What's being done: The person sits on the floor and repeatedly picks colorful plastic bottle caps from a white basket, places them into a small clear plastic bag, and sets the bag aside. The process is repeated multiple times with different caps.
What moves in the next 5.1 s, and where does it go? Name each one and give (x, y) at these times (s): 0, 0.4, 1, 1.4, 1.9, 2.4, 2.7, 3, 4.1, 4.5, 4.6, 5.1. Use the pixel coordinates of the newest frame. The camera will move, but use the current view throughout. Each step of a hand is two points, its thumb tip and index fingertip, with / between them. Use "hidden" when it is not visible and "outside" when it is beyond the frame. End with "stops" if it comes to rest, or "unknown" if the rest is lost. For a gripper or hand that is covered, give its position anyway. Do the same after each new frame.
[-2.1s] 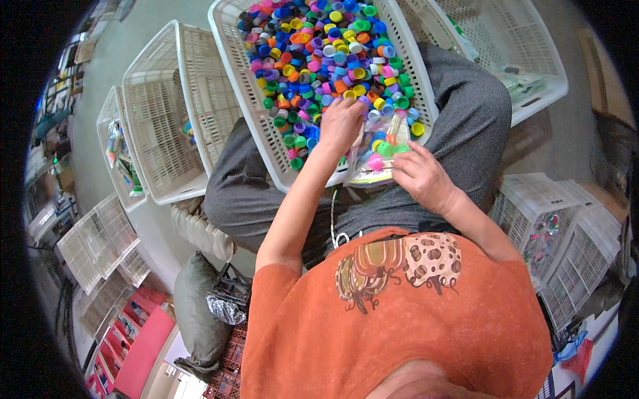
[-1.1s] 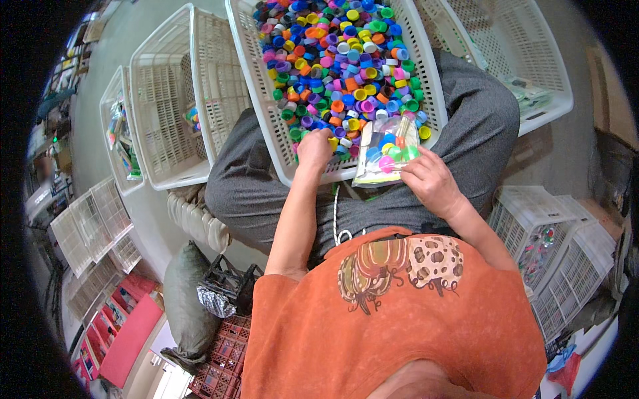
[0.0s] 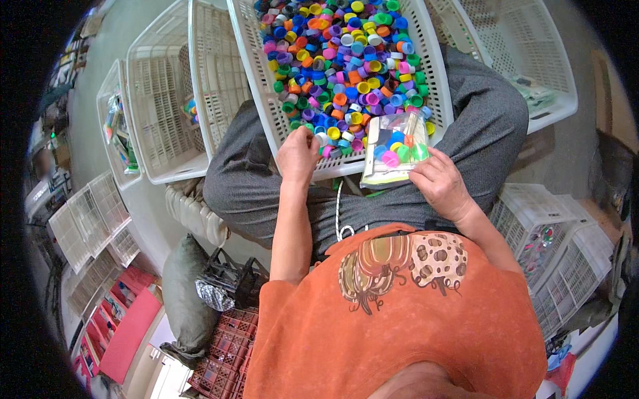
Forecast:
brown bottle cap: hidden hidden hidden hidden hidden hidden hidden hidden hidden (369, 99) (377, 128) (411, 136)
left hand: (315, 138)/(310, 138) (350, 126)/(351, 111) (384, 166)/(395, 139) (389, 178)/(377, 153) (404, 162)/(391, 155) (420, 148)/(410, 140) (343, 117)/(338, 110) (334, 119)/(325, 108) (383, 87)/(385, 81) (364, 99)/(361, 98) (369, 125)/(367, 125) (377, 166)/(375, 131)
right hand: (419, 183)/(416, 177) (419, 184)/(417, 179) (415, 173)/(414, 166) (421, 191)/(417, 183) (421, 193)/(416, 183) (423, 184)/(419, 178) (423, 182)/(422, 176) (425, 188)/(423, 182) (422, 185)/(420, 177) (420, 175)/(416, 164) (418, 169)/(414, 158) (426, 162)/(421, 153)

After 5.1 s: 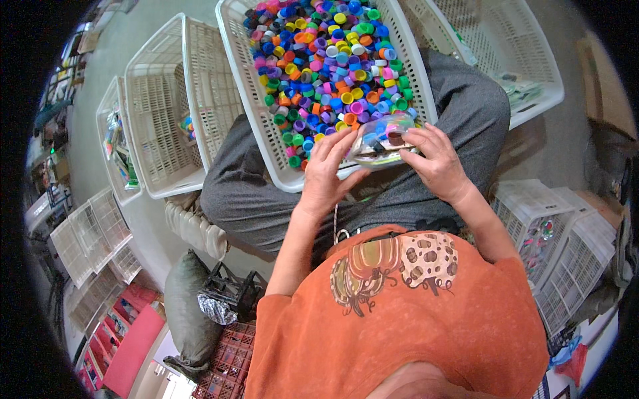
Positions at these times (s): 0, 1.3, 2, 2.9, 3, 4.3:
clear plastic kit bag with green header: (382, 142) (327, 176) (317, 157) (359, 150) (360, 148) (354, 158)
left hand: (365, 170)/(360, 136) (270, 193)/(284, 191) (281, 165)/(275, 152) (360, 148)/(349, 142) (358, 146)/(348, 141) (324, 192)/(313, 195)
right hand: (412, 162)/(407, 154) (378, 154)/(370, 134) (343, 145)/(346, 138) (363, 130)/(369, 129) (361, 130)/(369, 129) (382, 105)/(393, 110)

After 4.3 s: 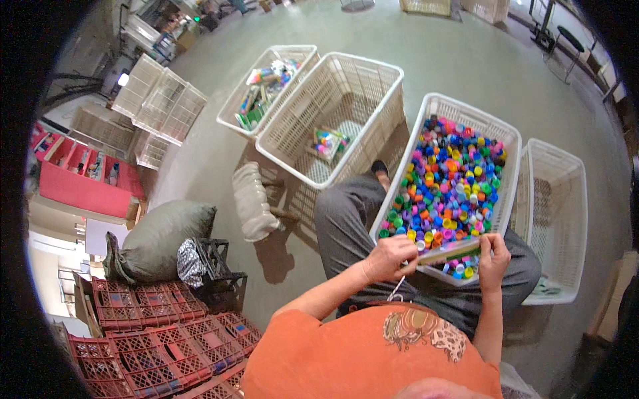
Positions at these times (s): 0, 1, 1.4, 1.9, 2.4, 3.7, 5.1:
clear plastic kit bag with green header: (449, 253) (422, 246) (428, 251) (432, 248) (398, 245) (418, 243) hidden
stack of clear plastic kit bags: (546, 289) (546, 289) (546, 289) (546, 289) (546, 289) (546, 289) (528, 280)
left hand: (415, 260)/(409, 257) (423, 239)/(423, 236) (433, 239)/(429, 240) (437, 242)/(435, 239) (397, 262)/(395, 258) (415, 242)/(420, 229) (384, 178)/(386, 177)
right hand: (483, 235)/(485, 242) (450, 229)/(450, 232) (450, 236)/(448, 233) (448, 239)/(449, 237) (456, 244)/(459, 223) (451, 228)/(450, 222) (519, 285)/(512, 288)

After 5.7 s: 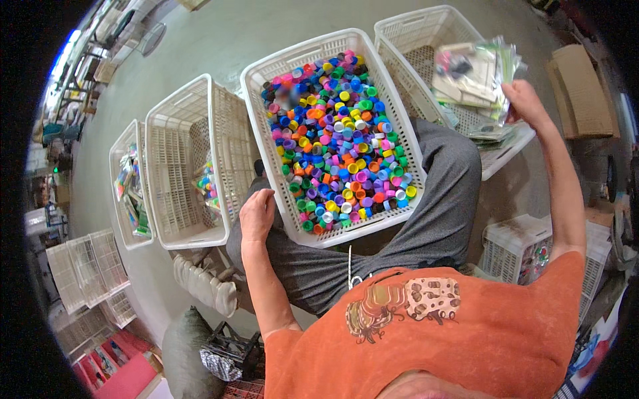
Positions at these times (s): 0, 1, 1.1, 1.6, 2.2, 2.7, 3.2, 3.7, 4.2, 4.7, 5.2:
stack of clear plastic kit bags: (476, 78) (368, 77) (371, 74) (369, 84) stops
clear plastic kit bag with wooden pieces: (466, 73) (352, 93) (355, 98) (379, 174) (381, 203) (387, 187) (377, 186) (376, 181) (375, 192) stops
white bottle cap: hidden hidden hidden hidden hidden hidden hidden hidden (362, 203) (379, 182) (380, 180)
left hand: (271, 196)/(271, 193) (365, 114)/(363, 93) (352, 121)/(355, 102) (383, 205)/(373, 174) (365, 205)/(363, 204) (369, 195)/(367, 191) (322, 154)/(313, 154) (328, 145)/(316, 145) (364, 210)/(360, 189) (338, 166)/(336, 154) (339, 151)/(332, 146)
right hand: (502, 83)/(502, 99) (393, 86)/(405, 91) (389, 101)/(401, 106) (383, 178)/(382, 188) (391, 214)/(396, 223) (409, 190)/(401, 182) (401, 190)/(395, 180) (398, 188)/(393, 178) (388, 199)/(385, 192) (394, 198)/(391, 193) (394, 198)/(391, 191)

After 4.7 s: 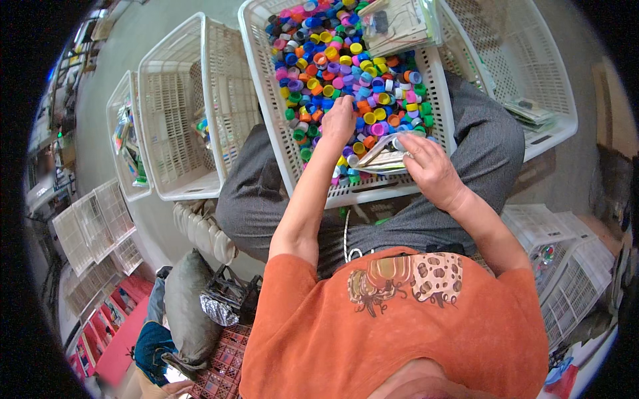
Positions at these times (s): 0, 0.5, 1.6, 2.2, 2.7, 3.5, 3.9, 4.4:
clear plastic kit bag with wooden pieces: (388, 155) (390, 152) (393, 156) (389, 151) (389, 150) (393, 153) (401, 159) (395, 164)
left hand: (352, 113)/(351, 99) (355, 96)/(347, 89) (374, 152)/(375, 138) (357, 99)/(351, 84) (350, 101)/(336, 82) (357, 102)/(350, 104) (389, 175)/(382, 151) (369, 133)/(371, 122)
right hand: (413, 166)/(411, 159) (413, 165)/(410, 157) (409, 170)/(408, 160) (412, 169)/(410, 158) (411, 166)/(409, 156) (413, 164)/(409, 158) (410, 179)/(406, 168) (413, 190)/(411, 179)

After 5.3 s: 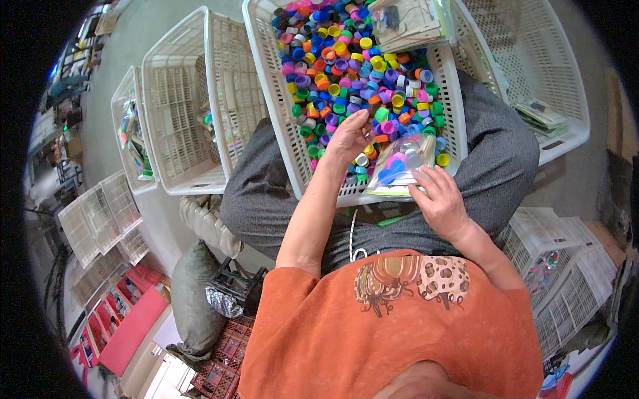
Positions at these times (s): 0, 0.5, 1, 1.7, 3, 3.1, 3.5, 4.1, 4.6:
light blue bottle cap: (397, 169) (398, 167) (398, 166) (394, 165) (407, 179) (406, 179) (408, 174) hidden hidden
dark blue bottle cap: (385, 177) (388, 175) (387, 175) hidden (398, 190) (398, 189) (399, 184) hidden hidden
black bottle cap: hidden hidden hidden (407, 176) (421, 171) stops
left hand: (365, 111)/(369, 112) (366, 115)/(365, 124) (358, 52)/(347, 51) (399, 188)/(401, 181) (375, 121)/(371, 108) (372, 121)/(369, 114) (399, 193)/(382, 184) (348, 158)/(341, 152) (345, 149)/(338, 144)
right hand: (420, 198)/(415, 186) (420, 195)/(415, 183) (422, 198)/(421, 190) (421, 189)/(424, 187) (430, 210)/(432, 211) (430, 208)/(432, 208) (432, 205)/(432, 201) stops

